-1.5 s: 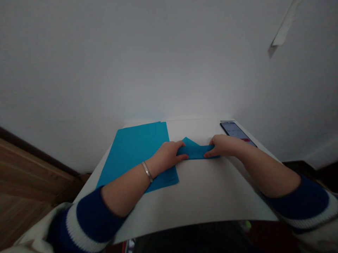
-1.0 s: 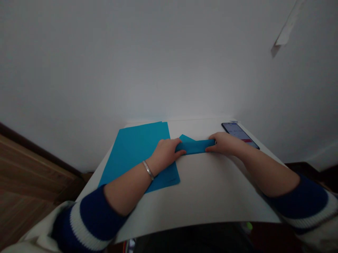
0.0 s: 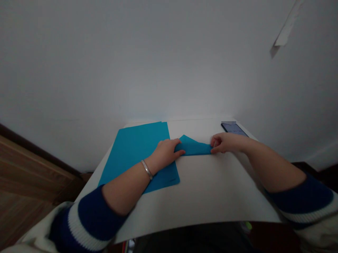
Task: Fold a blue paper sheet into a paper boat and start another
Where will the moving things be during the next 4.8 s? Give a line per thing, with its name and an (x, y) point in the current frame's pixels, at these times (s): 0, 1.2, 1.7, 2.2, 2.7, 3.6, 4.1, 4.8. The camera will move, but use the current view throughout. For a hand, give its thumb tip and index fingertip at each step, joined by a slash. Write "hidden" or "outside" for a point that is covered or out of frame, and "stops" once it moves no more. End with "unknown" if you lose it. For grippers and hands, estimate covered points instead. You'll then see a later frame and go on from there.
folded blue paper: (192, 148) (193, 150) (192, 146) (193, 146) (194, 146) (193, 145) (194, 145) (189, 138)
left hand: (184, 151)/(180, 146) (182, 150)/(178, 147) (181, 148)/(183, 142) (181, 147)/(187, 144) (188, 159)/(195, 147) unknown
right hand: (212, 153)/(213, 150) (211, 158)/(220, 158) (212, 151)/(215, 151) (205, 147)/(206, 147) (210, 150)/(212, 149) (203, 151)/(210, 148) (198, 152)/(204, 147) (198, 149)/(193, 149)

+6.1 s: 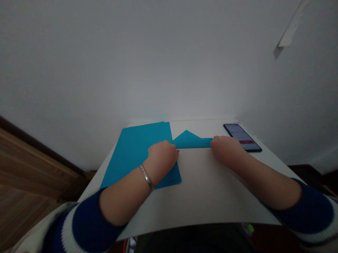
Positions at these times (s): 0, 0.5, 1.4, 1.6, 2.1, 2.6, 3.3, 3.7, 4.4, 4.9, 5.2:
folded blue paper: (189, 141) (189, 141) (192, 139) (193, 142) (195, 149) (199, 143) (202, 140) (204, 138) (203, 139) (200, 141) (200, 141)
left hand: (177, 150)/(168, 153) (174, 148)/(167, 153) (179, 146)/(177, 142) (180, 149)/(182, 147) (180, 155)/(184, 152) (189, 160)/(187, 155) (187, 157)/(191, 152) (186, 157)/(192, 148) (186, 157)/(191, 143) (183, 158)/(193, 145) (183, 157)/(196, 143)
right hand: (218, 145)/(215, 149) (215, 147)/(215, 151) (211, 143)/(206, 126) (206, 144)/(200, 130) (208, 155)/(204, 153) (195, 162)/(194, 156) (194, 160)/(194, 157) (193, 158)/(194, 157) (195, 160)/(189, 162) (200, 162)/(196, 165) (200, 161)/(194, 162)

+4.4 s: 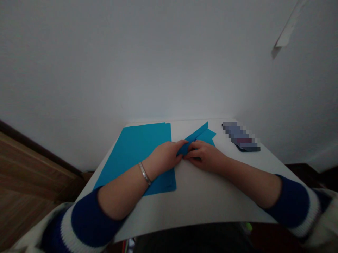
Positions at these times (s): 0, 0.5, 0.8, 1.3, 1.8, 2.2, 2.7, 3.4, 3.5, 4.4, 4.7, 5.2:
folded blue paper: (198, 138) (195, 141) (195, 141) (196, 140) (195, 140) (193, 139) (193, 142) (192, 143) (192, 143) (191, 136) (188, 142) (191, 150)
left hand: (181, 155)/(186, 142) (178, 156)/(188, 144) (179, 155)/(191, 143) (184, 157)/(189, 145) (183, 158)/(186, 150) (184, 155)/(191, 140) (181, 154)/(186, 150) (182, 156)/(188, 152) (185, 157)/(187, 152) (179, 148)/(185, 143) (182, 151)/(187, 149) (187, 152)/(185, 153)
right hand: (189, 158)/(184, 161) (195, 160)/(190, 163) (194, 160)/(189, 160) (191, 157)/(189, 157) (193, 157)/(189, 158) (190, 159)/(185, 161) (196, 147)/(195, 141) (201, 154)/(194, 150) (202, 154)/(197, 152) (196, 148)/(193, 146) (193, 153)/(188, 147) (193, 173)/(184, 144)

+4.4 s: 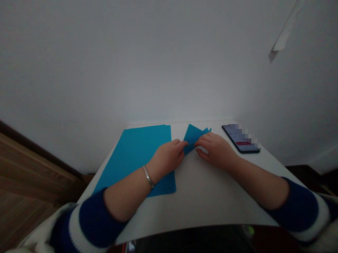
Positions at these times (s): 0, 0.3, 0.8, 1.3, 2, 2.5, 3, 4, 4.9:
folded blue paper: (193, 138) (191, 144) (194, 153) (191, 155) (192, 156) (194, 156) (194, 156) (190, 158) (178, 138)
left hand: (182, 150)/(187, 145) (185, 153)/(190, 151) (190, 154)/(188, 155) (188, 160)/(189, 158) (188, 163)/(193, 160) (190, 165)/(195, 164) (190, 165)/(195, 163) (187, 162)/(194, 158) (181, 143)/(168, 121)
right hand: (199, 150)/(196, 148) (196, 155)/(191, 149) (196, 176)/(187, 146) (198, 159)/(196, 159) (196, 158)/(199, 159) (199, 155)/(201, 156) (198, 158)/(202, 155) (196, 159)/(195, 154) (200, 154)/(200, 153)

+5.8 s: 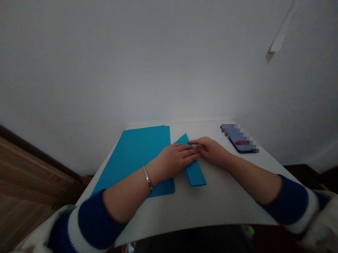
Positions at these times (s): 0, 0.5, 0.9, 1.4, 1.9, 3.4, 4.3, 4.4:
folded blue paper: (192, 167) (192, 164) (189, 158) (191, 158) (192, 158) (188, 159) (189, 157) (189, 156)
left hand: (188, 160)/(200, 156) (188, 169)/(190, 155) (192, 165)/(187, 147) (188, 160)/(187, 150) (188, 162)/(187, 152) (185, 155)/(186, 154) (184, 156)/(189, 157) (184, 156)/(188, 156)
right hand: (198, 148)/(187, 144) (192, 154)/(185, 148) (196, 178)/(184, 156) (196, 165)/(191, 158) (198, 166)/(191, 159) (197, 156)/(196, 156) (206, 157)/(193, 156) (203, 162)/(193, 161)

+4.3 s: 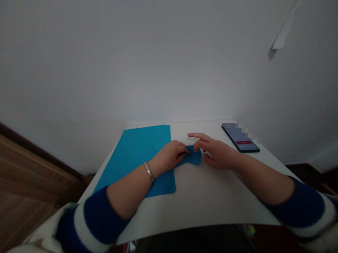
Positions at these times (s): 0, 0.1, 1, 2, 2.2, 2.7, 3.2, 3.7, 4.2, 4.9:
left hand: (186, 155)/(190, 155) (186, 154)/(190, 155) (191, 161)/(191, 154) (190, 159)/(194, 153) (190, 158)/(194, 154) (189, 156)/(190, 154) (188, 154)/(187, 153) (187, 157)/(191, 159) (186, 160)/(191, 164) (188, 154)/(189, 149)
right hand: (208, 155)/(195, 154) (205, 160)/(195, 160) (195, 155)/(194, 155) (197, 153)/(199, 152) (199, 151)/(199, 151) (200, 151)/(196, 153) (198, 153)/(193, 153) (204, 154)/(201, 158) (199, 151)/(200, 151) (195, 155)/(195, 152)

